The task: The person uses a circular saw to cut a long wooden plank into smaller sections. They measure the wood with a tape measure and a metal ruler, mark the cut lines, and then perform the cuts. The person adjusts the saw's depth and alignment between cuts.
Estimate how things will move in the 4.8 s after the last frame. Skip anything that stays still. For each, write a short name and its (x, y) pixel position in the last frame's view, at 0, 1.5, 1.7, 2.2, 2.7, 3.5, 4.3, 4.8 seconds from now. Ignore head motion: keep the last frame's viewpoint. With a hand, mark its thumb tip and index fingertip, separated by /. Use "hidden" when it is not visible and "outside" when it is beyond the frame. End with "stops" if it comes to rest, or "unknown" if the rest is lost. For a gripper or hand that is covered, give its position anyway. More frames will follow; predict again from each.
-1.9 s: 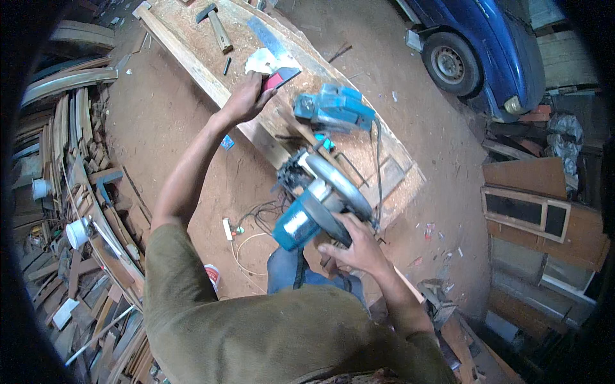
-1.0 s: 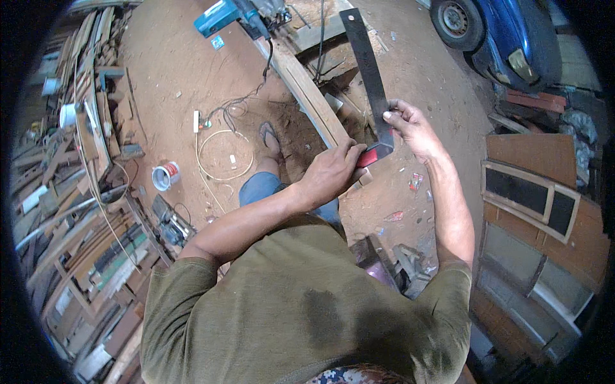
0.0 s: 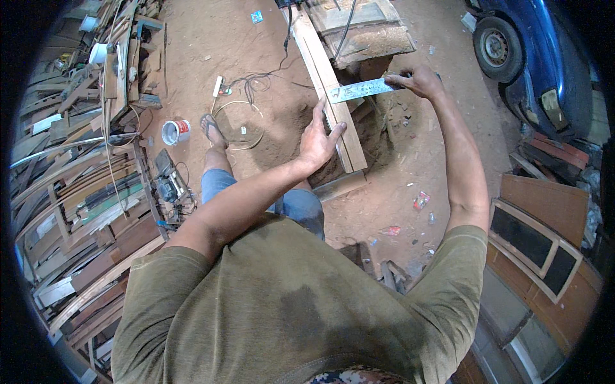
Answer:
teal circular saw with wooden guide fence: (286, 3) (286, 3) (286, 3) (286, 3) (286, 3) (286, 3) outside outside
metal try square with red handle: (373, 87) (380, 97) (382, 114) (381, 119) (382, 120) (375, 37) outside hidden
left hand: (344, 126)/(322, 100) (335, 122)/(323, 100) (335, 120)/(323, 97) (338, 123)/(326, 95) (336, 124)/(324, 95) (113, 182)/(141, 185) outside outside
right hand: (387, 81)/(404, 83) (394, 88)/(405, 89) (398, 104)/(409, 102) (398, 110)/(410, 110) (399, 110)/(414, 113) (391, 48)/(396, 50) outside outside

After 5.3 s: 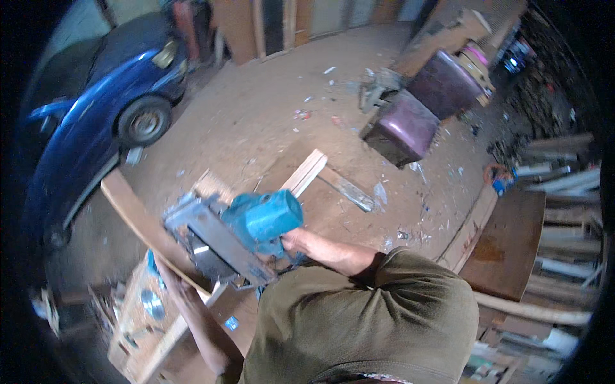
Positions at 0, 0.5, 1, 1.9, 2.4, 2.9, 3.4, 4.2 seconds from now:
teal circular saw with wooden guide fence: (233, 235) (261, 222) (224, 244) (225, 245) (224, 241) (216, 241) (215, 239) (220, 232)
left hand: (159, 246)/(165, 235) (184, 215)/(195, 211) (167, 220)/(179, 220) (175, 205)/(189, 207) (181, 206)/(191, 207) (185, 207)/(194, 205) (180, 207)/(190, 205) (189, 221)/(191, 209)
right hand: (266, 210)/(252, 212) (305, 199)/(285, 201) (277, 225)/(260, 230) (281, 239)/(269, 245) (243, 213)/(240, 206) (444, 101)/(439, 108) (267, 170)/(267, 165) (232, 215)/(224, 207)

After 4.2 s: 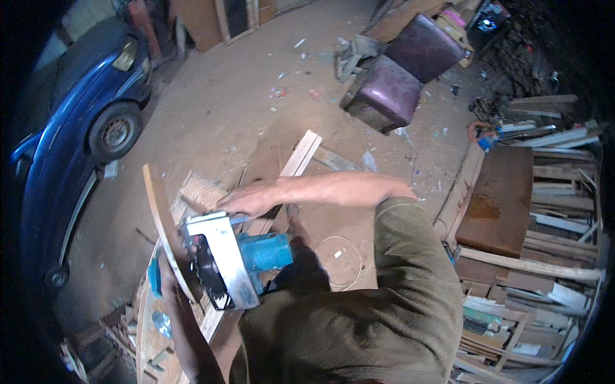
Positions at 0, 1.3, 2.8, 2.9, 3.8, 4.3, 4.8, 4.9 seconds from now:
metal try square with red handle: hidden hidden hidden hidden hidden (181, 233) (178, 259) (183, 265)
left hand: (185, 244)/(184, 227) (174, 253)/(182, 243) (173, 257)/(179, 249) (173, 252)/(180, 246) (176, 252)/(183, 245) (180, 263)/(189, 256) (167, 247)/(189, 243) (166, 245)/(188, 243)
right hand: (232, 226)/(220, 217) (233, 233)/(223, 222) (225, 235)/(211, 224) (226, 233)/(215, 222) (297, 166)/(298, 169) (215, 211)/(218, 205) (202, 244)/(192, 241) (205, 239)/(195, 235)

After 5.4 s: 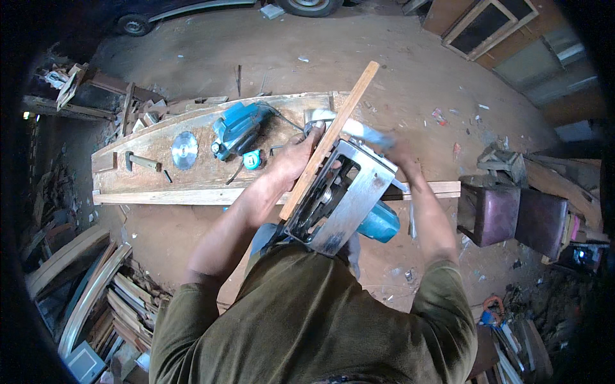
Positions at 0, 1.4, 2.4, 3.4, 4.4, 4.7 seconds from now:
metal try square with red handle: (360, 131) (370, 199) (370, 200) (373, 199) (363, 197) (363, 198)
right hand: (380, 147)/(384, 143) (421, 213)/(423, 212) stops

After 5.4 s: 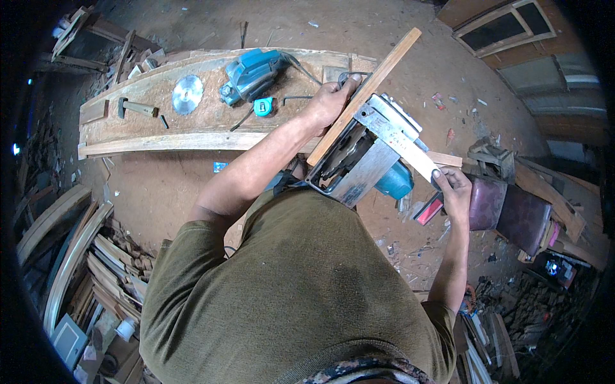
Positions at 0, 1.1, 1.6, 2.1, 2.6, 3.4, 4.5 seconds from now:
metal try square with red handle: (403, 146) (401, 144) (399, 145) (399, 145) (400, 146) (382, 89) (288, 102)
right hand: (436, 174)/(437, 173) (436, 172)/(436, 171) (436, 173)/(437, 172) (435, 172)/(436, 172) (435, 173)/(436, 172) (406, 102)/(406, 101) (413, 130)/(401, 126)

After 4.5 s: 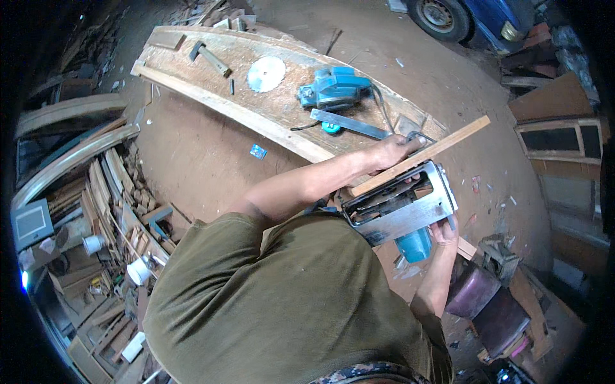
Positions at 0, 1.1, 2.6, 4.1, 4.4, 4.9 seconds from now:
teal circular saw with wooden guide fence: (402, 208) (396, 198) (457, 253) (494, 295) (496, 291) (483, 288)
left hand: (425, 140)/(423, 162) (399, 137)/(403, 142) (439, 291)/(437, 263) outside/(489, 383) (500, 373)/(506, 370) (467, 276)/(458, 271)
right hand: (449, 204)/(441, 196) (436, 195)/(419, 193) (483, 273)/(466, 269) (494, 307)/(497, 298) (490, 310)/(494, 300) (486, 307)/(488, 298)

